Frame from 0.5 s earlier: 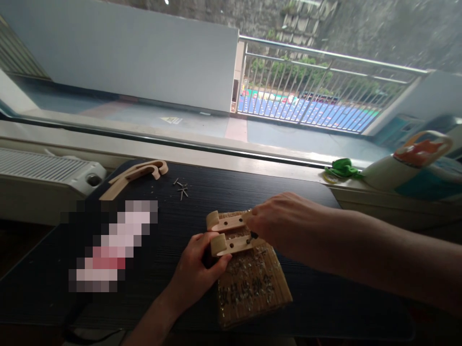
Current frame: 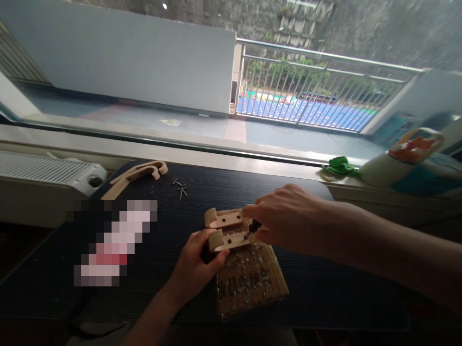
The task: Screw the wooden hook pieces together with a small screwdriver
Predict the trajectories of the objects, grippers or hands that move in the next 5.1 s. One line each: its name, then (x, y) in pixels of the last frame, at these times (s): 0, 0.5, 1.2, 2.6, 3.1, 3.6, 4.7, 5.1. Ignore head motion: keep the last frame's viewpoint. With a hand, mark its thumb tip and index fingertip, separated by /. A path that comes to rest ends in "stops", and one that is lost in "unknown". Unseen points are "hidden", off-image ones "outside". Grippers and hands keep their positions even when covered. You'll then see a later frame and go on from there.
small black-handled screwdriver: (255, 227) (252, 228) (248, 229) (250, 227) (251, 227) (247, 233) (249, 230) (254, 227)

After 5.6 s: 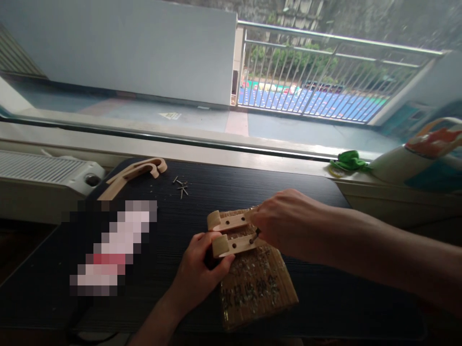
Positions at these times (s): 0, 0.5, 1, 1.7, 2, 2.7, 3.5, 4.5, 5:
small black-handled screwdriver: (258, 233) (261, 231) (266, 228) (291, 224) (291, 222) (288, 213) stops
left hand: (226, 255)/(224, 242) (227, 256)/(224, 242) (227, 256)/(224, 243) (232, 260)/(229, 239) (232, 259)/(229, 238) (163, 187)/(164, 190) (180, 177)/(175, 174) (243, 244)/(240, 251) (240, 243)/(247, 248)
right hand: (269, 232)/(274, 241) (265, 239)/(267, 242) (276, 222)/(288, 233) (283, 228)/(276, 225) (283, 226)/(277, 225) (292, 217)/(285, 215) (292, 219)/(284, 220) (295, 219)/(286, 220) (295, 218)/(288, 218)

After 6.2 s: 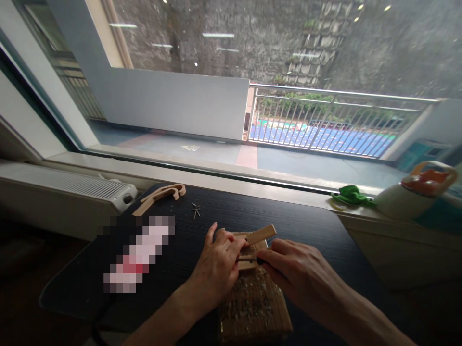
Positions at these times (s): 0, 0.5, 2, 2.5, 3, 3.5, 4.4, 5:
small black-handled screwdriver: (260, 259) (252, 257) (235, 254) (234, 253) (233, 252) (239, 249) (238, 247) (241, 243)
left hand: (231, 260)/(250, 246) (223, 267)/(229, 248) (232, 263)/(234, 260) (233, 262)/(233, 260) (231, 263)/(233, 261) (229, 263)/(234, 257) (233, 263)/(233, 255) (234, 262)/(233, 257)
right hand: (268, 263)/(265, 270) (261, 259)/(260, 267) (247, 251)/(252, 259) (243, 250)/(241, 255) (243, 248)/(242, 255) (249, 249)/(251, 255) (247, 249)/(250, 255) (251, 245)/(246, 247)

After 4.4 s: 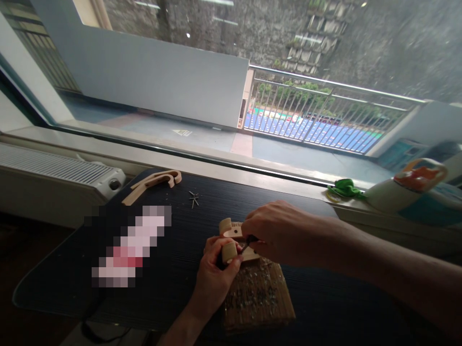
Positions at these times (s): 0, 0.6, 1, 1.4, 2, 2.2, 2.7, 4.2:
left hand: (238, 255)/(238, 247) (239, 254)/(238, 249) (238, 253)/(238, 250) (238, 252)/(237, 247) (238, 253)/(237, 249) (238, 253)/(237, 249) (238, 253)/(238, 249) (232, 263)/(232, 243)
right hand: (259, 243)/(261, 249) (265, 239)/(258, 242) (256, 236)/(263, 242) (259, 238)/(261, 243) (261, 238)/(263, 245) (262, 237)/(259, 246) (252, 233)/(260, 240) (263, 236)/(268, 244)

